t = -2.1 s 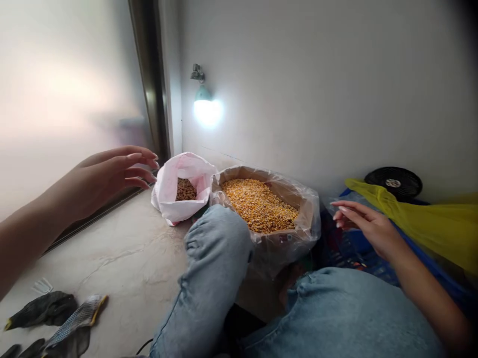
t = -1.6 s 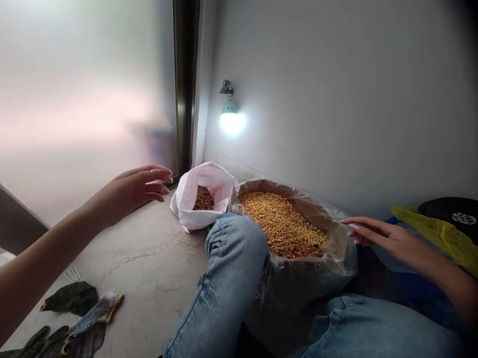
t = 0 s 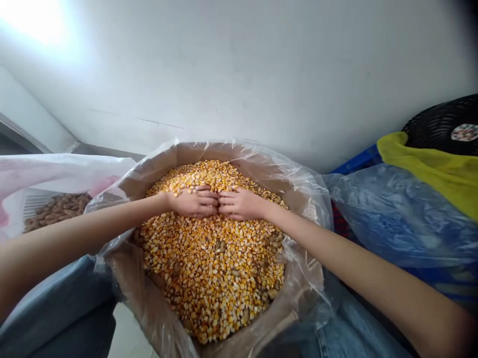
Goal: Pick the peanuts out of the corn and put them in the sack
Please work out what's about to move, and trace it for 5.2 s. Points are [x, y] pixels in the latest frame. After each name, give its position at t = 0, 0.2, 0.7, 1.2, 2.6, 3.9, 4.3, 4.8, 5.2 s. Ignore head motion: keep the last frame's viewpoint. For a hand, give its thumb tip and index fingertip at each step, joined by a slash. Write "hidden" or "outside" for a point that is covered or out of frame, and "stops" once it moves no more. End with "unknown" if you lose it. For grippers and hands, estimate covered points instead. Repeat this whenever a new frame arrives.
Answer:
handful of peanuts: hidden hidden hidden [168, 171] hidden hidden [166, 189] [173, 190] [169, 187]
handful of peanuts: hidden hidden hidden [240, 179] hidden [208, 178] [234, 170] [238, 185] [245, 183]
left hand: [207, 217]/[215, 221] [207, 177]/[214, 173] [203, 183]/[205, 178] [167, 160]/[175, 166] [180, 181]/[182, 183] [199, 208]/[193, 202] [179, 176]/[178, 183] [179, 174]/[185, 179] [181, 172]/[179, 171]
right hand: [227, 216]/[220, 216] [233, 183]/[229, 182] [225, 189]/[223, 185] [235, 168]/[231, 175] [190, 231]/[203, 247] [205, 179]/[203, 177] [231, 162]/[231, 167] [231, 176]/[229, 177] [229, 191]/[229, 192]

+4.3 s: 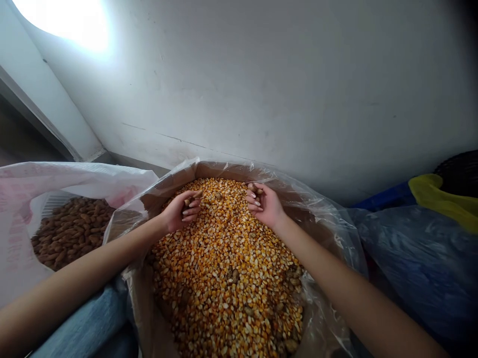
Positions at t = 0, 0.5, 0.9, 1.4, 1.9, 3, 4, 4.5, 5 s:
handful of peanuts: [187, 206] [193, 208] [190, 204] [185, 200] [181, 196] hidden [190, 185] [187, 188] [188, 190]
handful of peanuts: [256, 194] [257, 209] [266, 209] [277, 208] [290, 207] hidden [283, 208] hidden hidden
left hand: [201, 195]/[199, 201] [201, 192]/[205, 198] [201, 190]/[199, 188] [202, 196]/[194, 196] [190, 181]/[194, 185] [222, 193]/[219, 193] [192, 172]/[199, 178] [192, 173]/[196, 180] [194, 176]/[198, 180]
right hand: [253, 186]/[253, 190] [251, 199]/[249, 200] [249, 215]/[247, 216] [251, 229]/[250, 229] [284, 195]/[281, 195] [266, 209]/[261, 205] [281, 187]/[284, 201] [233, 274]/[232, 272] [229, 259]/[229, 262]

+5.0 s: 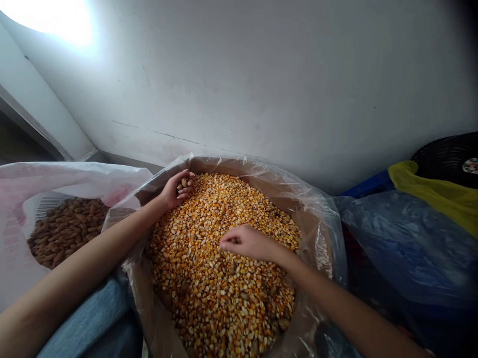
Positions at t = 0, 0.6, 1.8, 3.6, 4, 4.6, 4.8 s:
left hand: [188, 171]/[192, 175] [189, 173]/[194, 177] outside/[6, 202] [206, 190]/[204, 185] unknown
right hand: [224, 248]/[224, 251] [232, 265]/[231, 265] unknown

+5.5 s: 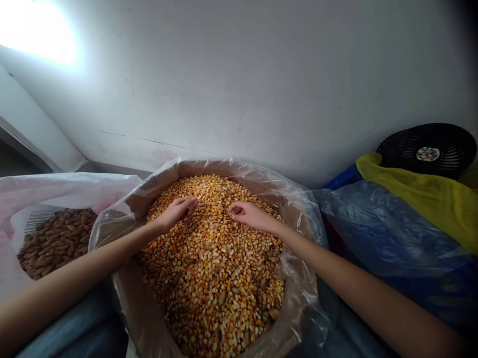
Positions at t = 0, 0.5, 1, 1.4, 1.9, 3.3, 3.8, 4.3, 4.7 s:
handful of peanuts: hidden hidden hidden [178, 206] hidden [202, 231] [183, 212] [184, 228] hidden
handful of peanuts: [235, 210] [233, 199] [232, 190] [238, 188] hidden [232, 237] [242, 229] hidden hidden
left hand: [197, 201]/[196, 211] [201, 217]/[196, 221] [195, 231]/[191, 227] [187, 196]/[182, 209] [191, 266]/[188, 261] [204, 244]/[207, 237] [190, 206]/[187, 214] [197, 217]/[199, 224] [174, 274]/[170, 274]
right hand: [234, 217]/[229, 214] [236, 206]/[239, 207] [229, 194]/[232, 193] [240, 179]/[237, 188] [208, 255]/[207, 252] [220, 220]/[224, 235] [233, 209]/[236, 225] [201, 266]/[198, 267] [205, 258]/[202, 252]

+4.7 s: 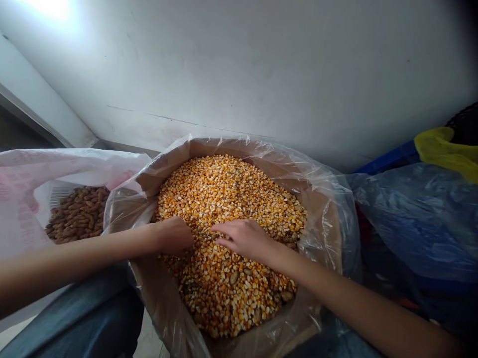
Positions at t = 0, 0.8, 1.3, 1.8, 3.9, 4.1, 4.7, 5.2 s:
handful of peanuts: hidden [257, 215] [243, 269] [241, 265] hidden hidden hidden hidden
left hand: [187, 252]/[183, 252] [196, 246]/[192, 249] [187, 259]/[183, 261] [190, 270]/[186, 268] [61, 187]/[62, 192] [16, 197]/[32, 183] [12, 199]/[28, 187] [82, 200]/[97, 192]
right hand: [217, 240]/[214, 234] [249, 203]/[250, 214] [238, 270]/[227, 275] [240, 271]/[232, 269] unknown

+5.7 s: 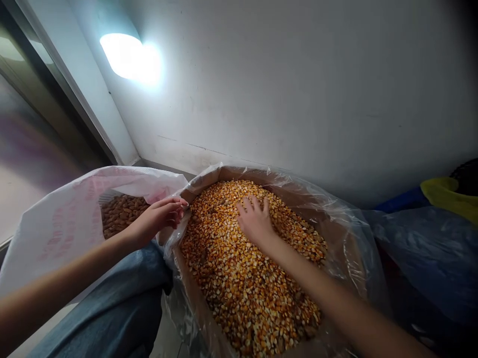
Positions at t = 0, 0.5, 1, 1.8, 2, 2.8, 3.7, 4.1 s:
left hand: [182, 205]/[187, 204] [198, 205]/[202, 204] [202, 208]/[206, 209] [237, 204]/[238, 200] [239, 204]/[238, 203] [233, 209]/[232, 206] [230, 190]/[229, 199] [233, 222]/[229, 219]
right hand: [233, 220]/[233, 208] [189, 225]/[186, 214] [230, 215]/[227, 209] [286, 211]/[278, 205] [278, 209]/[273, 204] [265, 203]/[262, 205] [250, 215]/[254, 216] [274, 198]/[280, 206]

